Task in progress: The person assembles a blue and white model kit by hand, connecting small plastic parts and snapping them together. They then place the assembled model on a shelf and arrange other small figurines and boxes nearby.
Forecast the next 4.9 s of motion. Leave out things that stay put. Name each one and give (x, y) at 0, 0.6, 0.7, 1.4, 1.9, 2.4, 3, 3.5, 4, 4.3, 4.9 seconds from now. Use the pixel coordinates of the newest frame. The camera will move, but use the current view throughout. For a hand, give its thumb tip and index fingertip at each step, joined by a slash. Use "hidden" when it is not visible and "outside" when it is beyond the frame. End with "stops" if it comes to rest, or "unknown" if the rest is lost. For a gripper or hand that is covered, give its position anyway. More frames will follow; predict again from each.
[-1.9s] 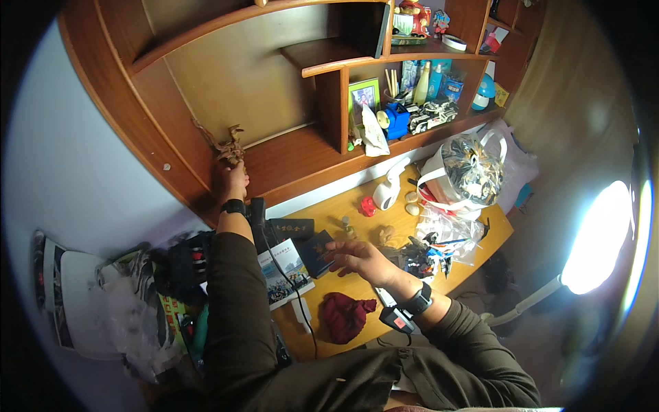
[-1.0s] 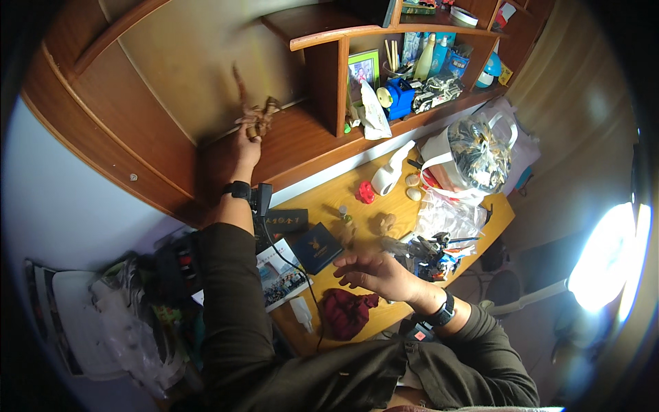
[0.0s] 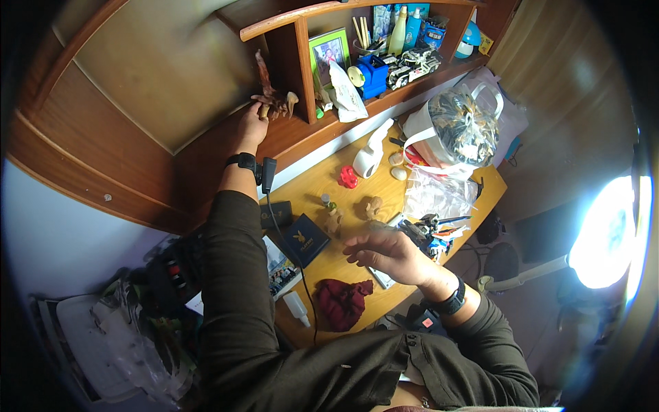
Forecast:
brown root wood carving: (274, 101) (278, 103) (274, 103) (301, 196) (326, 253) (325, 259) (323, 263) (336, 276) stops
blue and white robot model on display base: (422, 237) (422, 237) (422, 237) (422, 237) (422, 237) (398, 230) (395, 231) (391, 235) (392, 230) (394, 234) (395, 229)
left hand: (266, 116)/(261, 102) (265, 117)/(262, 112) (265, 118)/(262, 113) (296, 222)/(299, 220) (321, 276)/(321, 270) (321, 276)/(319, 275) (315, 276)/(311, 269) (322, 305)/(320, 299) (372, 273)/(364, 266) (373, 272)/(370, 264) (375, 280)/(370, 264)
right hand: (360, 259)/(346, 244) (362, 258)/(349, 245) (364, 257)/(349, 244) (367, 324)/(347, 315) (396, 309)/(387, 302) (397, 255)/(400, 238) (394, 254)/(397, 237) (401, 246)/(405, 237) (413, 239)/(416, 231) (414, 243)/(417, 238) (417, 247)/(418, 238)

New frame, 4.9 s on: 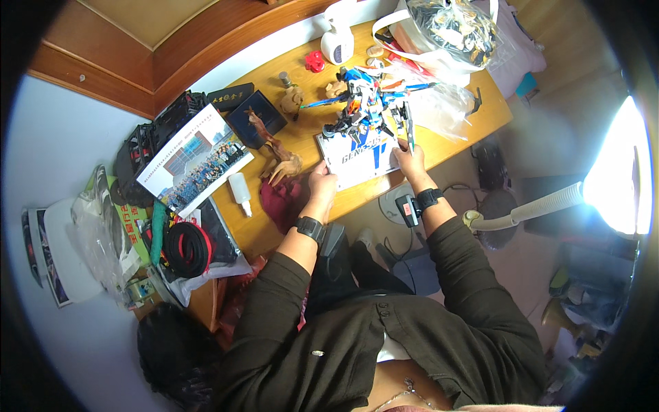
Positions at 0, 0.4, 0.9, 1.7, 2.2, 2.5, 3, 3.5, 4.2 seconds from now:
blue and white robot model on display base: (364, 118) (365, 121) (368, 86) outside (181, 3) (175, 1) (167, 9) (168, 9) (161, 12)
left hand: (335, 176)/(333, 158) (335, 176)/(331, 158) (330, 154)/(325, 133) (231, 98)/(231, 77) (187, 89)/(191, 72) (179, 78)/(181, 64) (178, 76)/(181, 65) (174, 76)/(178, 64) (183, 65)/(174, 62)
right hand: (393, 150)/(397, 142) (396, 149)/(398, 149) (399, 126)/(401, 119) (313, 38)/(320, 37) (258, 32)/(263, 29) (240, 26)/(249, 26) (228, 25)/(234, 25) (228, 32)/(233, 32) (217, 41)/(219, 32)

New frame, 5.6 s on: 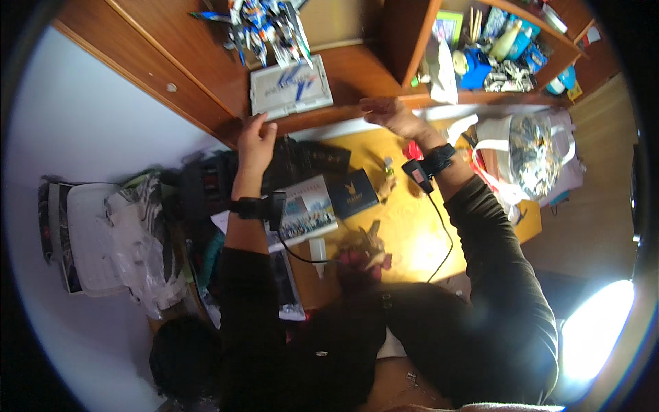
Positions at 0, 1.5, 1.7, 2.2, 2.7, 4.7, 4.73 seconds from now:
brown root wood carving: (370, 247) (393, 179) (391, 143) (369, 81) (356, 54) (340, 42) (340, 42)
left hand: (274, 127)/(265, 115) (362, 198)/(364, 176) (369, 163)/(369, 141) (351, 100)/(347, 83) (353, 80)/(342, 64) (351, 126)/(350, 118) (340, 136)/(342, 130)
right hand: (366, 118)/(361, 103) (387, 162)/(388, 161) (380, 122)/(380, 120) (396, 85)/(391, 69) (364, 64)/(372, 61) (408, 120)/(401, 112) (413, 125)/(405, 117)

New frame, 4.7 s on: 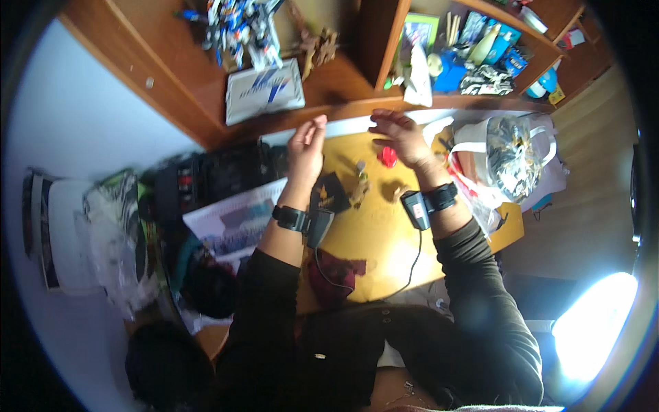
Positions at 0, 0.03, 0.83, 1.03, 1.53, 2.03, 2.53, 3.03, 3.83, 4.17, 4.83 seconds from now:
dark blue box with gold logo: (328, 195) (328, 195) (328, 195) (324, 196) (328, 184) (342, 160) (315, 5) outside outside outside outside
left hand: (321, 125)/(321, 118) (309, 135)/(313, 129) (314, 217)/(314, 215) (319, 212)/(318, 209) (306, 201)/(299, 197) (309, 176)/(297, 158) (257, 17)/(257, 17) outside outside (340, 13)/(347, 6) (334, 69)/(340, 65)
right hand: (379, 120)/(373, 112) (384, 124)/(377, 118) (341, 204)/(347, 197) (339, 200)/(343, 190) (350, 194)/(355, 180) (370, 185)/(372, 160) (375, 85)/(389, 23) (424, 3)/outside (399, 3)/outside outside outside

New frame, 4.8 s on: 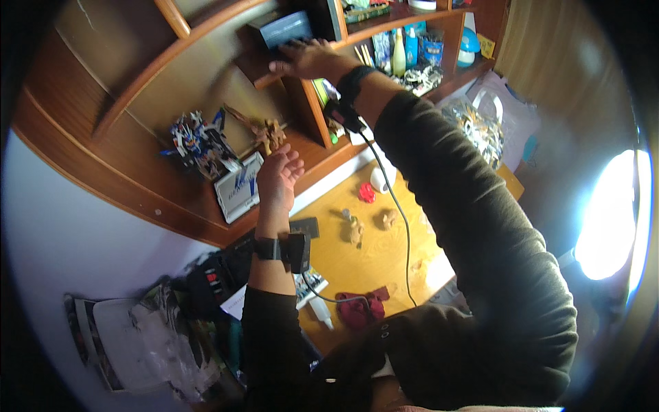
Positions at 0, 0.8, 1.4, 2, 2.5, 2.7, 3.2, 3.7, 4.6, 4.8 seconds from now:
small tan wooden figurine: (355, 233) (355, 233) (355, 229) (344, 220) (296, 180) (291, 170) (290, 167) stops
small tan wooden figurine: (387, 218) (387, 218) (387, 217) (391, 215) (339, 165) (320, 155) (305, 148) (299, 152) stops
left hand: (282, 154)/(287, 147) (334, 233)/(334, 232) (360, 239)/(349, 229) (339, 232)/(334, 216) (293, 190)/(289, 171) (288, 181)/(286, 162) (285, 176)/(287, 160) (287, 168)/(279, 149) (277, 175)/(267, 157) (278, 179)/(271, 165)
right hand: (270, 69)/(282, 45) (408, 218)/(407, 212) (383, 231)/(385, 220) (388, 223)/(387, 207) (341, 171)/(339, 156) (321, 162)/(318, 146) (310, 152)/(302, 151) (311, 158)/(302, 139) (312, 167)/(310, 144) (308, 165)/(307, 140)

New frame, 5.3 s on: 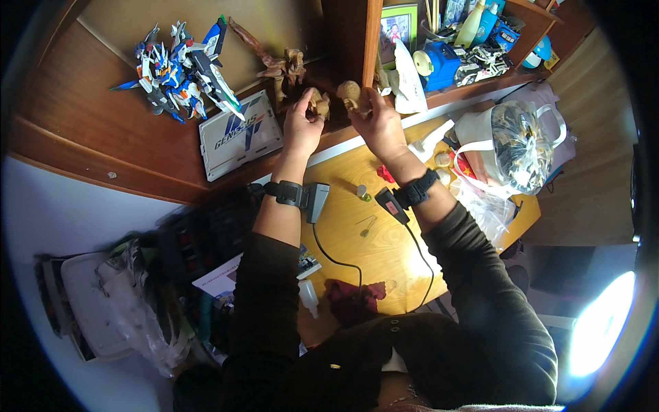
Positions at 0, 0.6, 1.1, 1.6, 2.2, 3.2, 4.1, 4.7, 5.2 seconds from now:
small tan wooden figurine: (353, 98) (291, 121) (288, 121) (292, 115) stops
left hand: (320, 118)/(310, 91) (282, 122)/(277, 117) (299, 133)/(278, 109) (302, 129)/(283, 104) (276, 171)/(290, 175) (300, 232)/(309, 239) (341, 222)/(346, 226) (325, 236)/(330, 238) (322, 243)/(328, 244)
right hand: (355, 112)/(366, 88) (289, 138)/(295, 106) (331, 118)/(338, 89) (317, 121)/(328, 86) (356, 138)/(355, 136) (436, 229)/(428, 235) (450, 229)/(448, 231) (435, 199)/(439, 190) (432, 177)/(436, 168)

